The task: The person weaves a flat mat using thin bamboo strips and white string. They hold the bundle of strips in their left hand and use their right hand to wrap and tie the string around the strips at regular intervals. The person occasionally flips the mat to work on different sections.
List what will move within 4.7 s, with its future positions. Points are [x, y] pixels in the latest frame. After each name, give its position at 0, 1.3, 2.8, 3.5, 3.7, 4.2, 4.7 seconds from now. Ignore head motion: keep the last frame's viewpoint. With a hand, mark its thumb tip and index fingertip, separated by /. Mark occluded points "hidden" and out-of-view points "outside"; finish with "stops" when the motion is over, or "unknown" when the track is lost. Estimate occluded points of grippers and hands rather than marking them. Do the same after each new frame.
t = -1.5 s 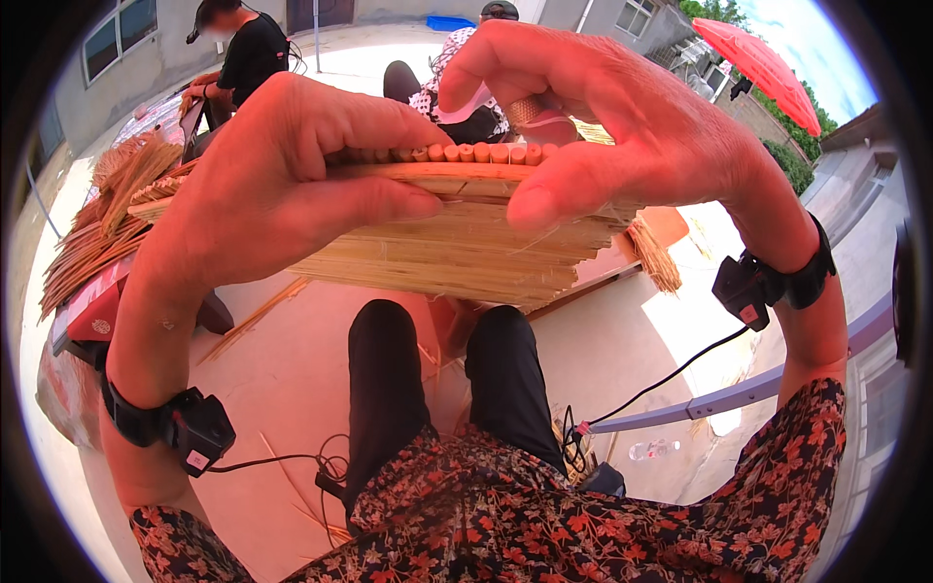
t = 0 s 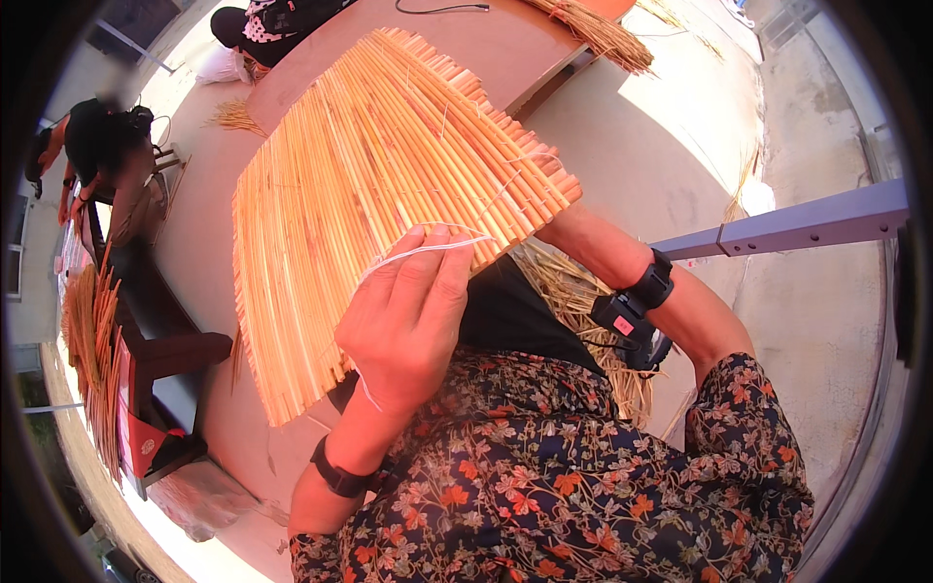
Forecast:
woven bamboo strip mat: [372, 204] [395, 153] [357, 183] stops
white string: [423, 248] [424, 236] [487, 274] [482, 246] [504, 247] [525, 277] [520, 302]
small white cloth: hidden [530, 235] hidden [499, 267] [554, 259] [643, 340] [641, 359]
left hand: [445, 270]/[459, 235] [415, 244]/[434, 201] [395, 247]/[409, 203] [412, 262]/[432, 215] [414, 261]/[436, 214] [413, 259]/[436, 212] [399, 254]/[428, 200]
right hand: [501, 141]/[470, 143] [517, 290]/[520, 285] [600, 341]/[608, 344] [519, 223]/[517, 238] [568, 238]/[571, 249] [664, 316]/[662, 320] [643, 348]/[643, 352]

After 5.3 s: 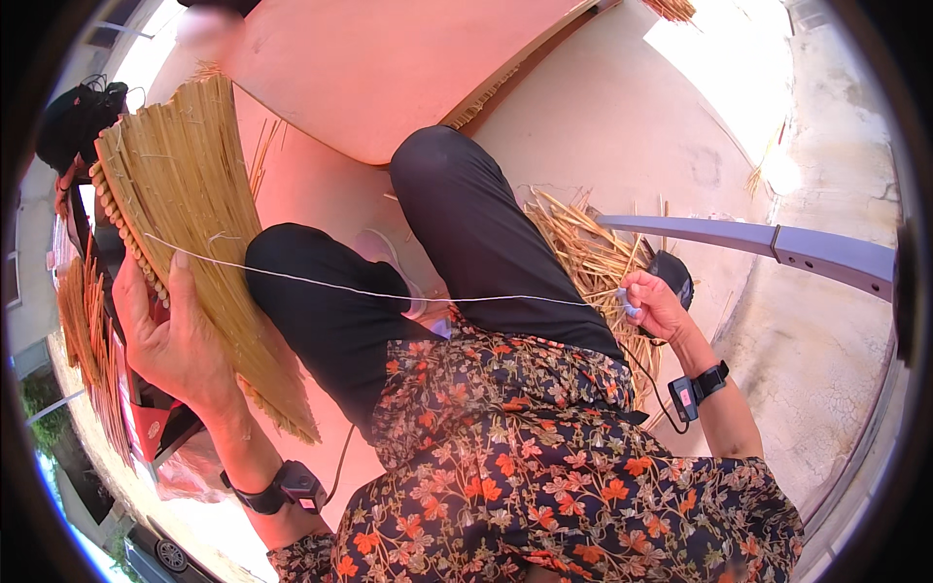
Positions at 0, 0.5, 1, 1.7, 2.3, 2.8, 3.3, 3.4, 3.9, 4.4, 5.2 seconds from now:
woven bamboo strip mat: [197, 233] [229, 288] [229, 281] [176, 307] [102, 255] [96, 241] [92, 261] [90, 262] [91, 267] [100, 262] [115, 259]
white string: [372, 291] [295, 362] [277, 373] [235, 413] [201, 453] [188, 490] [197, 481] [191, 487] [188, 479] [160, 476] [152, 457]
small white cloth: [628, 303] [343, 320] [314, 347] [347, 425] [382, 185] [267, 225] [198, 258] [199, 268] [199, 254] [202, 275] [225, 285]
sewing needle: hidden hidden hidden hidden [272, 371] [102, 427] [119, 430] [117, 425] [106, 428] hidden hidden
left hand: [171, 253]/[144, 231] [220, 342]/[187, 311] [237, 341]/[197, 305] [188, 420]/[137, 409] [125, 397]/[43, 372] [129, 407]/[69, 397] [146, 419]/[81, 414] [146, 420]/[80, 415] [146, 430]/[85, 422] [163, 436]/[96, 428] [173, 426]/[106, 423]
right hand: [633, 283]/[633, 287] [322, 291]/[332, 304] [282, 312]/[287, 321] [311, 384]/[322, 389] [329, 364]/[307, 363] [148, 432]/[146, 418] [180, 409]/[150, 399] [180, 425]/[145, 412] [186, 430]/[126, 428] [218, 463]/[210, 460] [237, 444]/[154, 436]

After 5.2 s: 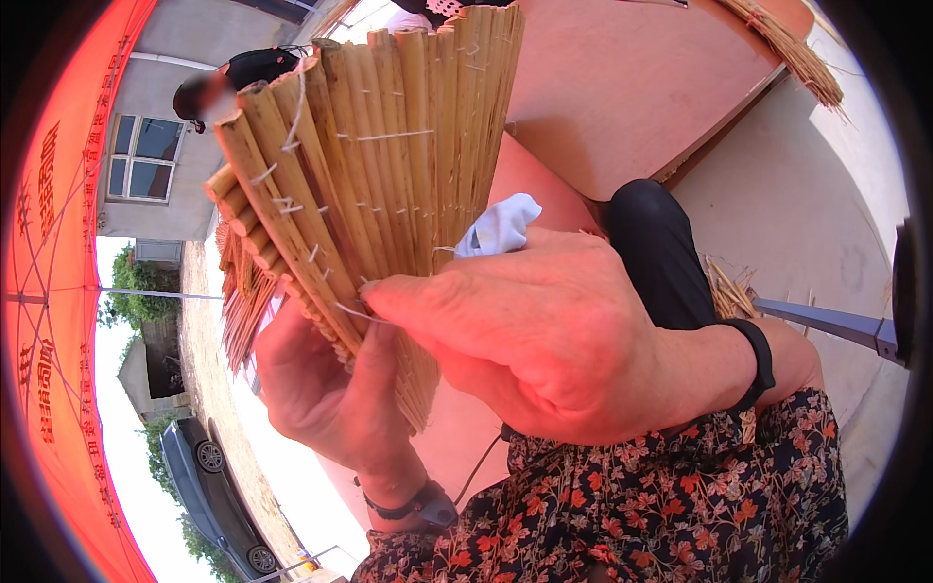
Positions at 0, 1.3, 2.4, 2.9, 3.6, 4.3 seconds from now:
woven bamboo strip mat: [391, 182] [584, 238] [578, 236] [574, 247] [357, 220] [352, 216]
white string: [364, 316] hidden hidden hidden [362, 411] [362, 370]
small white cloth: [497, 226] hidden hidden hidden [471, 236] [453, 244]
left hand: [379, 315]/[312, 287] [582, 349]/[614, 339] [614, 371]/[634, 354] [580, 371]/[597, 361] [336, 337]/[266, 309] [342, 340]/[267, 315]
right hand: [439, 341]/[387, 298] [656, 348]/[643, 342] [657, 349]/[649, 311] [647, 372]/[631, 337] [409, 327]/[370, 293] [398, 338]/[388, 318]

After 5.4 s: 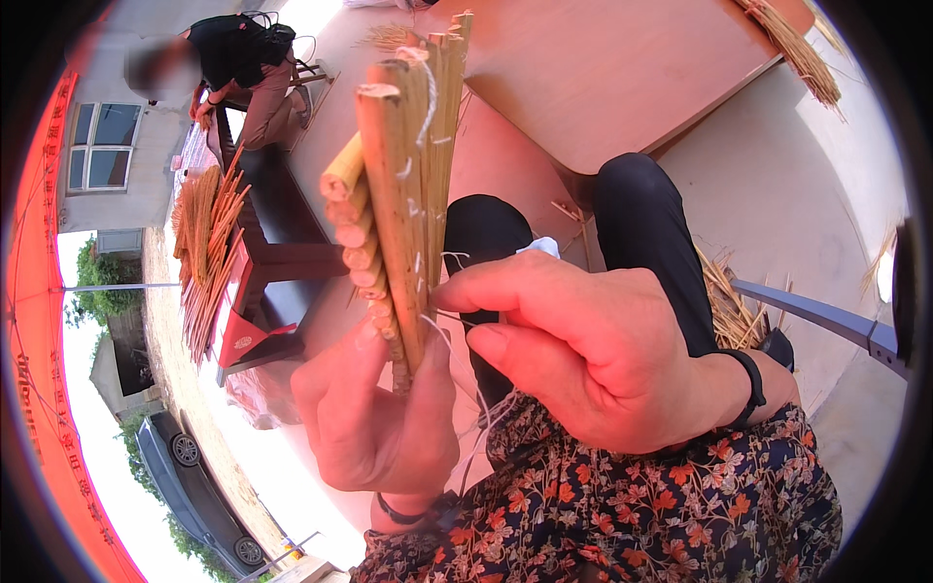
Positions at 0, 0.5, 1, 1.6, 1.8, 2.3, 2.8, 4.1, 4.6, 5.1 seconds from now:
woven bamboo strip mat: [408, 189] [512, 206] [516, 213] [516, 215] [519, 215] [354, 222] [345, 233] [380, 231] stops
white string: [474, 394] hidden hidden hidden hidden [440, 331] [387, 389] [407, 433] [421, 414] [414, 370]
small white cloth: [541, 248] hidden hidden [627, 361] [617, 364] [555, 238] [472, 259] [517, 277] stops
sewing needle: [446, 313] hidden hidden hidden hidden [501, 279] [337, 310] hidden hidden hidden
left hand: [431, 333]/[374, 307] [517, 350]/[534, 332] [534, 356]/[553, 340] [552, 355]/[571, 334] [538, 351]/[554, 333] [331, 318]/[266, 282] [344, 350]/[278, 323] [392, 348]/[330, 319] [381, 356]/[307, 325] [379, 362]/[307, 328]
right hand: [493, 342]/[461, 310] [582, 342]/[574, 332] [594, 332]/[588, 327] [606, 329]/[587, 325] [599, 331]/[576, 327] [536, 300]/[510, 284] [415, 346]/[360, 313] [449, 355]/[415, 327] stops

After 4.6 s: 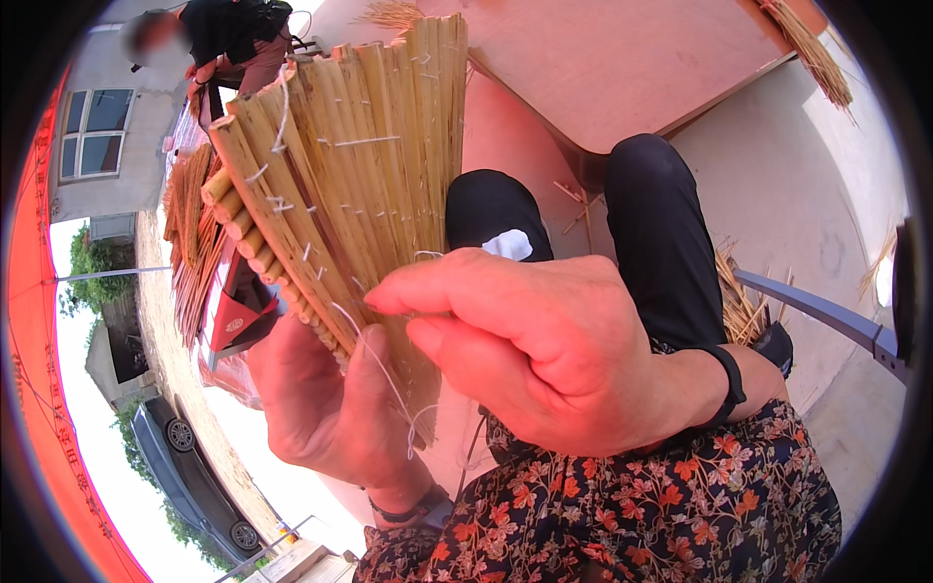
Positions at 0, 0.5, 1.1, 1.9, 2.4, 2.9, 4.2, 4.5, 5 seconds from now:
woven bamboo strip mat: [357, 197] [356, 195] [371, 201] [536, 224] [537, 218] [539, 222] [514, 238] [540, 188] [538, 187]
white string: [397, 394] [389, 343] [393, 438] [549, 401] [611, 379] [630, 378] hidden hidden hidden
small white cloth: [506, 246] [506, 246] [509, 248] [604, 335] [641, 373] hidden hidden hidden hidden
left hand: [358, 330]/[280, 295] [357, 336]/[280, 299] [393, 336]/[319, 302] [552, 366]/[569, 355] [550, 360]/[564, 348] [556, 363]/[575, 350] [611, 355]/[637, 331] [649, 322]/[658, 297] [678, 280]/[671, 273]
right hand: [430, 329]/[393, 297] [434, 329]/[397, 297] [457, 333]/[423, 302] [611, 348]/[599, 338] [610, 345]/[586, 339] [618, 342]/[606, 340] [704, 226]/[675, 195] [713, 258]/[705, 217] [711, 239]/[705, 208]

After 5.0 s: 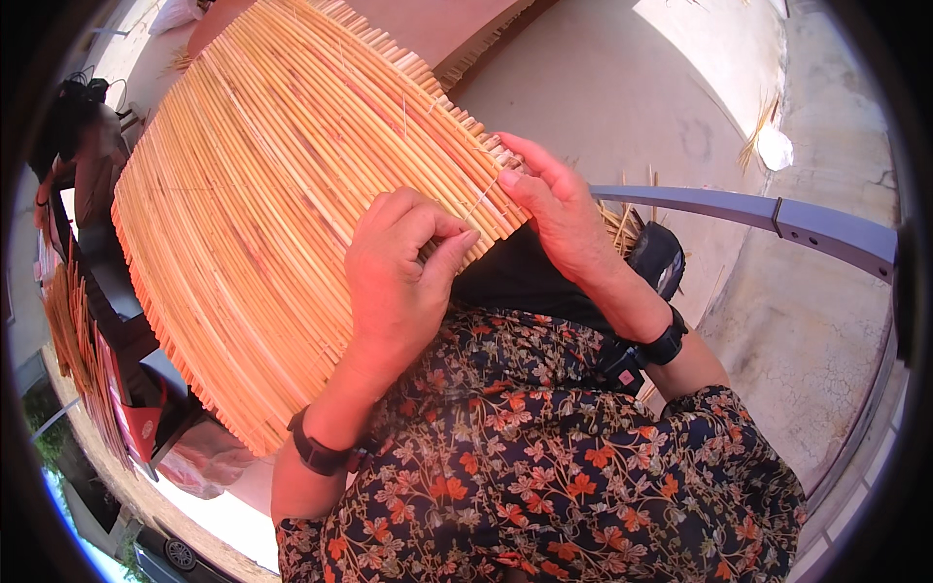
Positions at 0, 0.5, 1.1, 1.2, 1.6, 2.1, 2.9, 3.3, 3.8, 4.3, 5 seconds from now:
woven bamboo strip mat: [299, 197] [294, 195] [273, 212] [273, 212] [273, 212] [273, 212] [285, 234] [293, 234] [287, 248] stops
white string: hidden hidden [402, 181] [395, 213] [371, 147] [408, 101] [356, 176] [355, 192] [384, 211] [394, 210] [394, 220]
small white cloth: hidden hidden [449, 98] [417, 214] [385, 106] [393, 127] [405, 155] [418, 144] [468, 194] [466, 211] [451, 217]
sewing needle: hidden hidden [374, 162] [359, 169] [312, 91] hidden hidden [408, 134] [448, 270] [450, 289] [447, 295]
left hand: [465, 241]/[452, 237] [445, 203]/[431, 208] [343, 159]/[347, 150] [335, 158]/[340, 146] [362, 162]/[363, 143] [372, 171]/[375, 180] [375, 332]/[345, 312] [399, 314]/[403, 275] [407, 330]/[409, 296] [416, 339]/[425, 301] [418, 340]/[425, 305]
right hand: [504, 174]/[493, 141] [481, 209]/[504, 129] [430, 197]/[421, 142] [371, 181]/[365, 169] [324, 66]/[336, 79] outside [382, 115]/[384, 123] [435, 144]/[438, 152] [482, 267]/[479, 263] [512, 284]/[475, 277] [504, 292]/[487, 281]

